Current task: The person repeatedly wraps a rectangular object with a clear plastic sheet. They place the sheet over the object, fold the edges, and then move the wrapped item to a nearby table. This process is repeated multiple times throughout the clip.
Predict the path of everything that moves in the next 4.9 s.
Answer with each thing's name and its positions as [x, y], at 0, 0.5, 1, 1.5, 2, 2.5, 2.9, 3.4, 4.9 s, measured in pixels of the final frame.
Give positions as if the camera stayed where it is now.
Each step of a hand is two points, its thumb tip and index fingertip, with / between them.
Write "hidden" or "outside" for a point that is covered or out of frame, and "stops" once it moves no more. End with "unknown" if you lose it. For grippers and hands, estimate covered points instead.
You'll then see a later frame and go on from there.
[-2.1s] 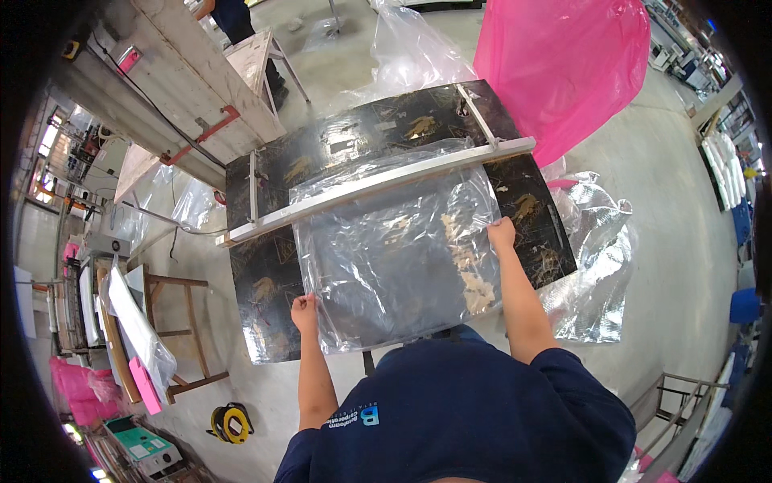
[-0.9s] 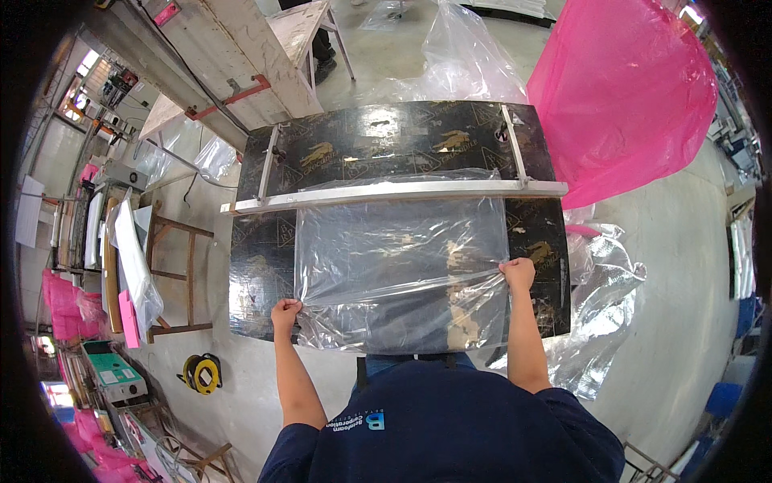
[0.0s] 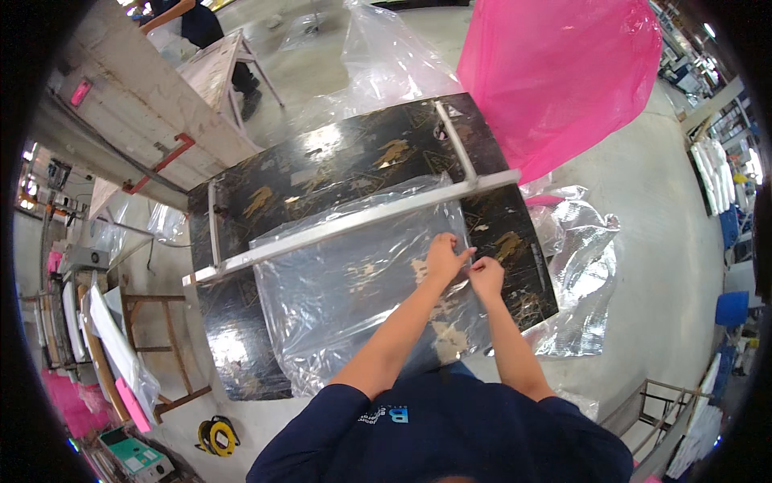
clear plastic bag: [362, 290] [366, 288] [360, 293] [347, 307] [301, 339] [346, 339] [350, 335] [337, 356] [347, 441]
narrow clear plastic strip: hidden hidden hidden [347, 211] [347, 211] [340, 211] [424, 154] hidden hidden
left hand: [461, 248]/[454, 242] [459, 228]/[452, 224] [449, 231]/[448, 226] [227, 329]/[227, 329] [112, 383]/[111, 381] [320, 385]/[306, 376] [324, 372]/[312, 369] [316, 374]/[309, 375] [394, 458]/[391, 457]
right hand: [471, 268]/[475, 268] [471, 243]/[467, 226] [464, 242]/[455, 222] [468, 243]/[458, 221] [463, 238]/[453, 217] [431, 176]/[429, 173] [555, 184]/[555, 183] [479, 455]/[483, 454] [409, 443]/[407, 435]

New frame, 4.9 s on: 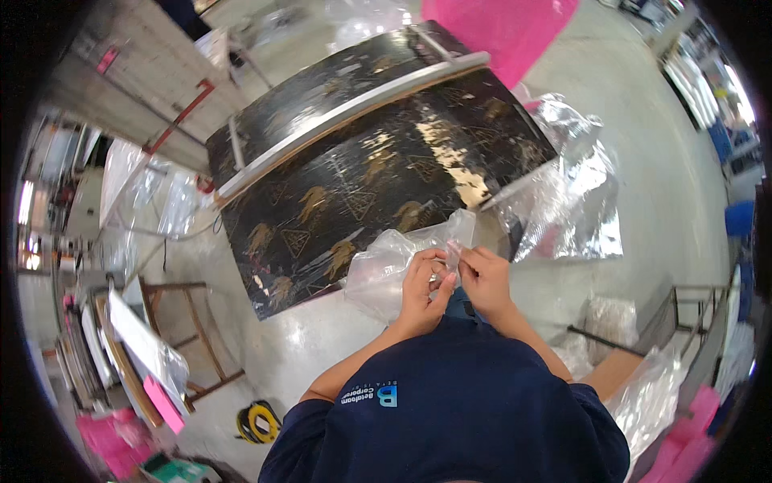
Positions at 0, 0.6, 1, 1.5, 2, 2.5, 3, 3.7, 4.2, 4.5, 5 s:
clear plastic bag: [398, 266] [526, 297] [604, 322] [639, 289] [646, 340] [708, 269] [575, 295] [686, 328] [669, 351] [630, 315] [562, 322]
left hand: [453, 276]/[449, 274] [496, 290]/[489, 290] [513, 315]/[515, 307] [578, 220]/[580, 210] [552, 282]/[582, 284] unknown
right hand: [464, 254]/[460, 242] [569, 343]/[565, 339] [652, 370]/[658, 359] [676, 360]/[674, 359] [691, 381]/[690, 377] unknown

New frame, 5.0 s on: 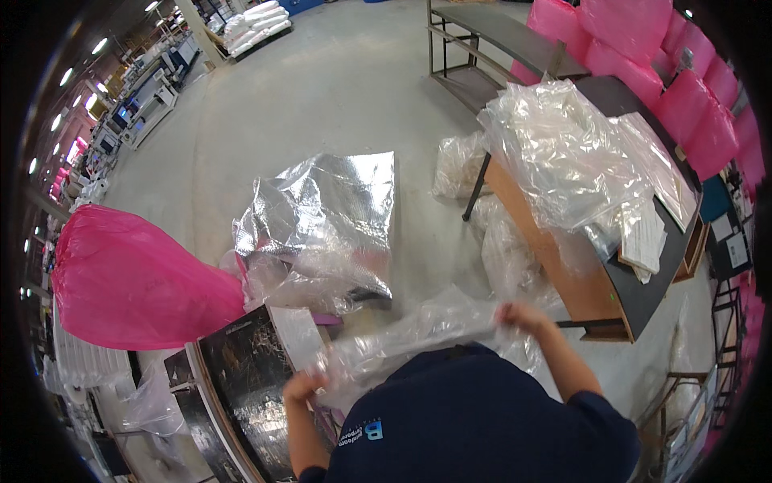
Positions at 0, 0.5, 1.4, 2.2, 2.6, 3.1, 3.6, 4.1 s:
clear plastic bag: [410, 338] [408, 266] [599, 93] [519, 119] stops
crumpled clear plastic bag: [316, 278] [316, 278] [316, 278] [316, 278] [296, 277] [281, 264] [228, 242] [256, 286]
left hand: [323, 379]/[322, 369] [250, 248]/[250, 225] [545, 45]/[551, 42] [374, 295]/[367, 297] [330, 277]/[326, 280] [284, 279]/[282, 284] [234, 229]/[230, 236] [203, 372]/[194, 369]
right hand: [502, 315]/[497, 315] [547, 267]/[544, 270] [677, 231]/[677, 224] [530, 195]/[536, 175] [416, 216]/[408, 196] [441, 241]/[441, 231] [261, 231]/[246, 226] [202, 193]/[197, 198]

